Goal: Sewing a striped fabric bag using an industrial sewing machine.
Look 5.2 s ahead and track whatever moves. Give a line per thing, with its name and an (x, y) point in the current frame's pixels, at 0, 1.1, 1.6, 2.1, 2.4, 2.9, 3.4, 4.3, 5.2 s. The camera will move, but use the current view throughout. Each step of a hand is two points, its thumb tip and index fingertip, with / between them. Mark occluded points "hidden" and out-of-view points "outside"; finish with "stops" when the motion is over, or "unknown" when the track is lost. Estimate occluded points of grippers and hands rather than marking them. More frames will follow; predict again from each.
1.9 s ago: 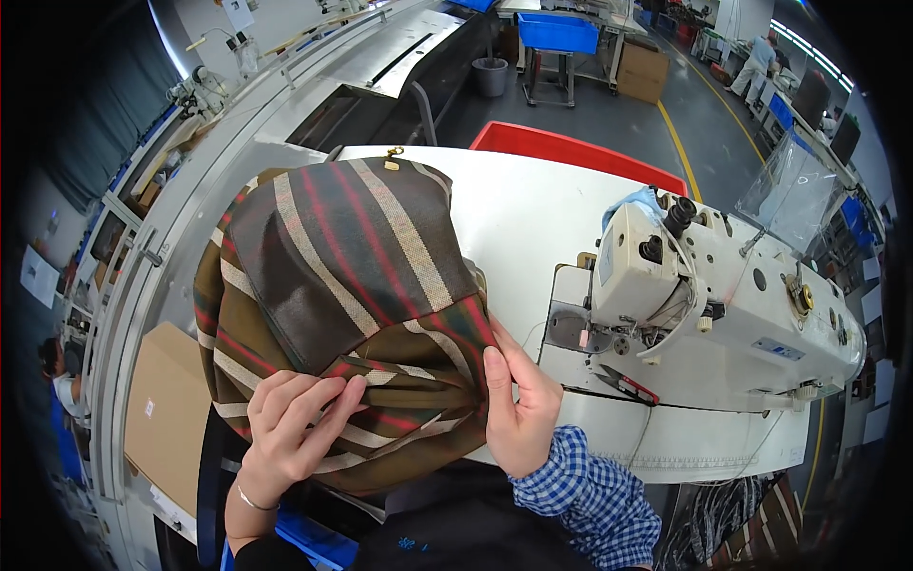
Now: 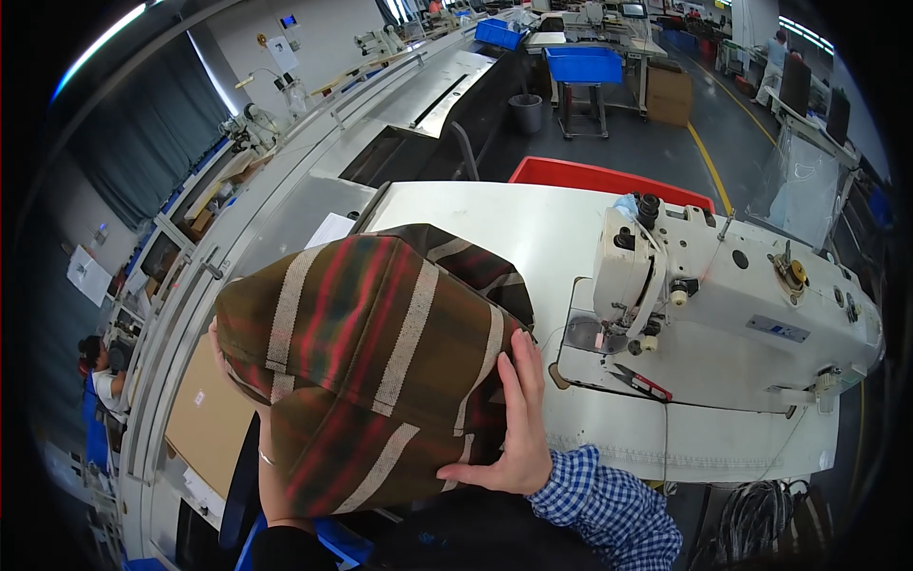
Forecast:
brown striped fabric bag: (374, 368) (387, 373) (392, 372) (400, 388) (410, 396) (411, 396) (484, 359) (483, 362) (501, 71)
right hand: (435, 470)/(504, 355) (475, 452)/(502, 400) (458, 468)/(495, 405) (516, 426)/(537, 400) (503, 443)/(554, 415) (501, 454)/(533, 441) (612, 451)/(611, 434) (620, 451)/(615, 431) (635, 433)/(647, 404)

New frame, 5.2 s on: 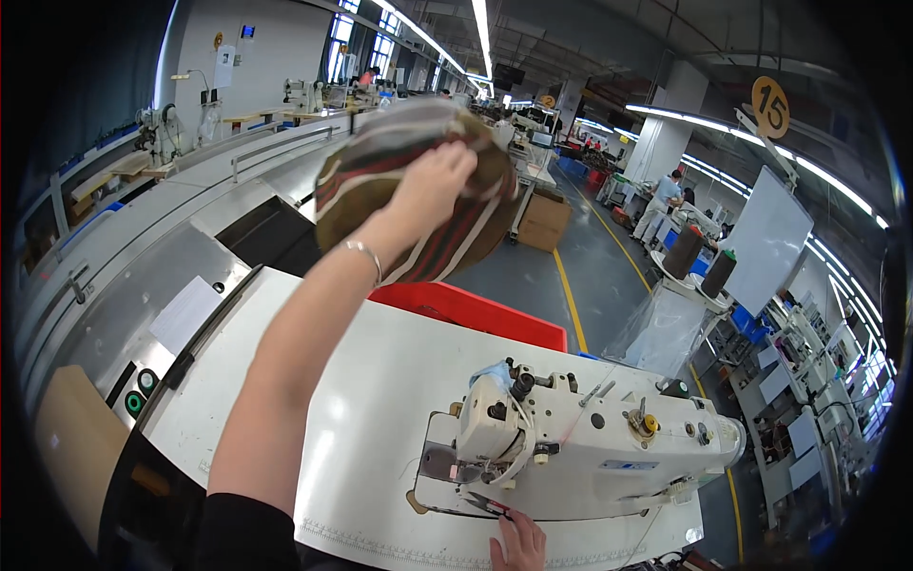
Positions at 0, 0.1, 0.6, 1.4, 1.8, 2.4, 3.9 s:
brown striped fabric bag: (411, 193) (417, 236) (435, 300) stops
red and black thread snips: (489, 505) (490, 504) (525, 504) (594, 496) stops
left hand: (457, 190)/(459, 177) (433, 309)/(436, 294) (376, 447)/(386, 433) (442, 439)/(447, 427) (471, 416)/(474, 407) (411, 406)/(418, 406) (396, 400)/(397, 393)
right hand: (493, 542)/(503, 518) (495, 535)/(500, 512) (540, 527)/(538, 512) (504, 502)/(510, 483) (510, 477)/(516, 476) unknown

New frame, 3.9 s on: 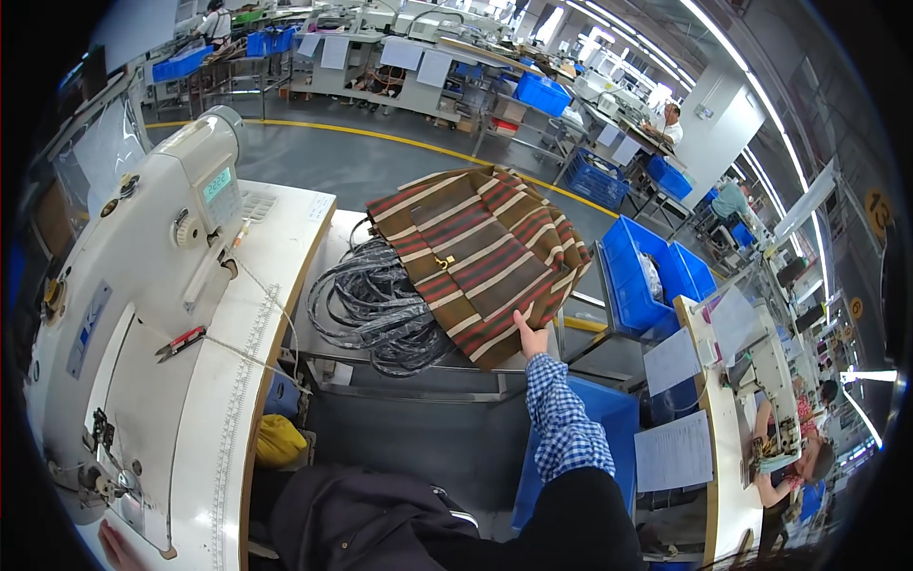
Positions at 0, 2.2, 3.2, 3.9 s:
brown striped fabric bag: (478, 264) (537, 259) (386, 400) (339, 366)
left hand: (113, 525)/(109, 519) (376, 477)/(335, 417) (450, 410)/(424, 415) (430, 496)/(376, 435)
right hand: (514, 312)/(537, 315) (743, 209)/(730, 211) (491, 478)/(484, 437) (420, 454)/(409, 425)

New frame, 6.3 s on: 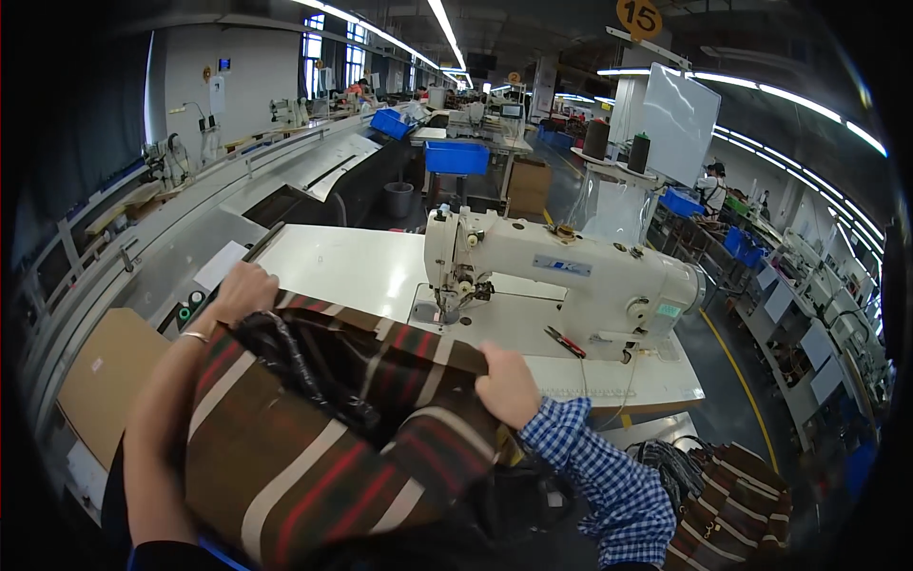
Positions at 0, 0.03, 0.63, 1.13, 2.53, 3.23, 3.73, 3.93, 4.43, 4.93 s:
brown striped fabric bag: (335, 428) (353, 420) (394, 404) (408, 383) (411, 363) (412, 350) stops
left hand: (270, 301)/(261, 293) (282, 295)/(273, 290) (378, 247)/(383, 279) (386, 440)/(434, 424) (410, 449)/(434, 427) (398, 391)/(395, 383) (399, 397)/(391, 393) (407, 398)/(394, 400) (416, 363)/(408, 370) (301, 273)/(304, 265)
right hand: (472, 384)/(463, 361) (484, 371)/(479, 350) (485, 353)/(492, 354) (486, 360)/(494, 350) (539, 406)/(533, 357) (420, 390)/(413, 368) (421, 392)/(416, 375) (419, 391)/(418, 377) (424, 396)/(419, 380) (424, 371)/(425, 359)

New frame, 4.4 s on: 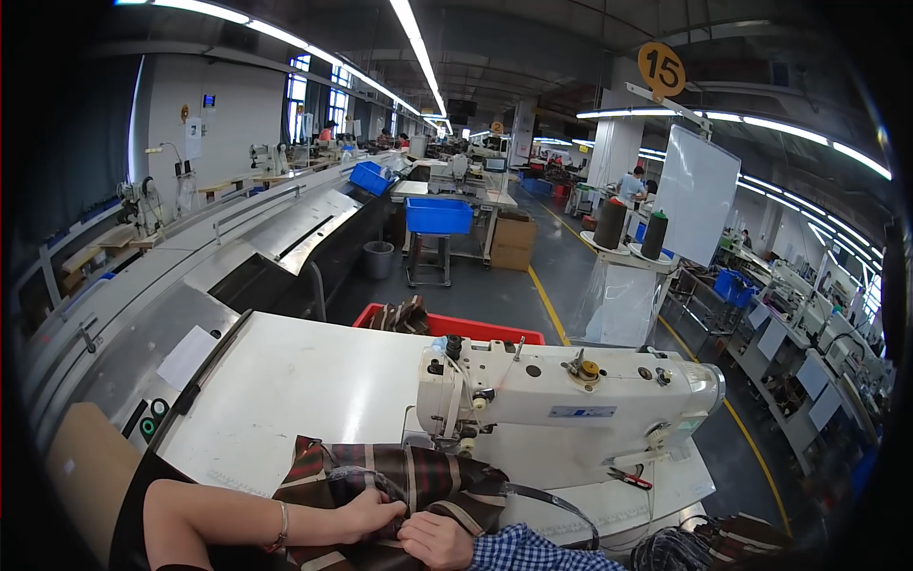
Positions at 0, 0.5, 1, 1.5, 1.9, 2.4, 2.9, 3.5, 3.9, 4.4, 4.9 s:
brown striped fabric bag: (392, 500) (389, 502) (391, 499) (382, 489) (381, 498) (396, 513) (394, 508) (374, 507) (364, 513) (350, 512) (353, 538)
left hand: (401, 509)/(393, 512) (258, 397)/(260, 386) (291, 413)/(299, 402) (296, 489)/(291, 477) (338, 474)/(319, 434) (372, 460)/(345, 453) (333, 438)/(328, 435) (375, 454)/(349, 434) (355, 520)/(352, 515) (338, 549)/(334, 549) outside
right hand: (417, 556)/(409, 544) (415, 540)/(414, 531) (402, 542)/(407, 537) (379, 534)/(381, 526) (382, 547)/(382, 539) (403, 566)/(408, 559) (433, 532)/(488, 523) (405, 478)/(470, 480) (422, 552)/(445, 515) (411, 549)/(410, 529) (424, 546)/(443, 538)

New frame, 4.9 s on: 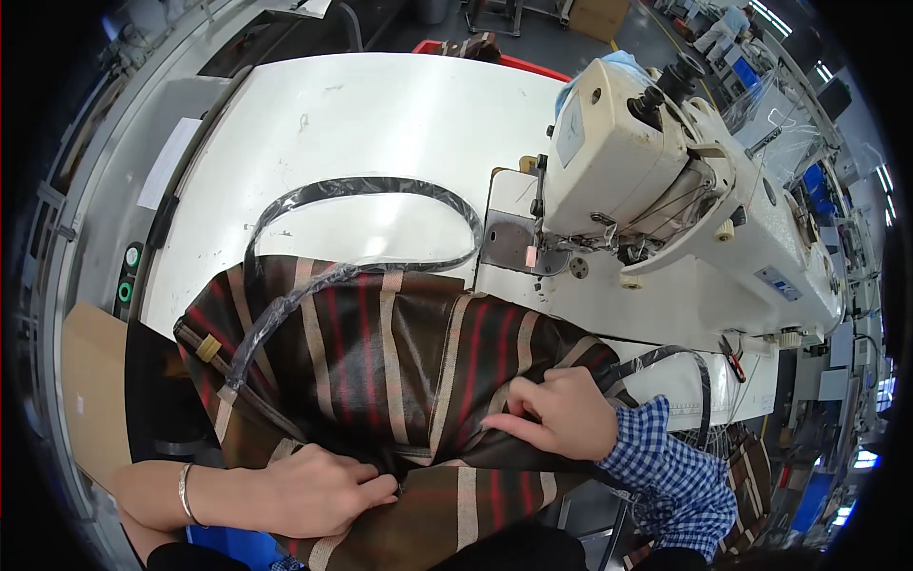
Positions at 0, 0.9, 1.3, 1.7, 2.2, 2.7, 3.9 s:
brown striped fabric bag: (392, 407) (480, 358) (525, 388) (522, 351) (523, 341) (455, 403) (459, 358)
left hand: (369, 511)/(384, 488) (390, 422)/(411, 394) (361, 421)/(396, 378) (371, 379)/(404, 364) (464, 356)/(512, 321) (479, 405)/(513, 333) (481, 397)/(519, 338)
right hand: (495, 421)/(522, 405) (462, 406)/(473, 363) (568, 389)/(565, 379) (514, 370)/(490, 328) (476, 373)/(462, 351) (531, 441)/(520, 372) (521, 356)/(528, 292)

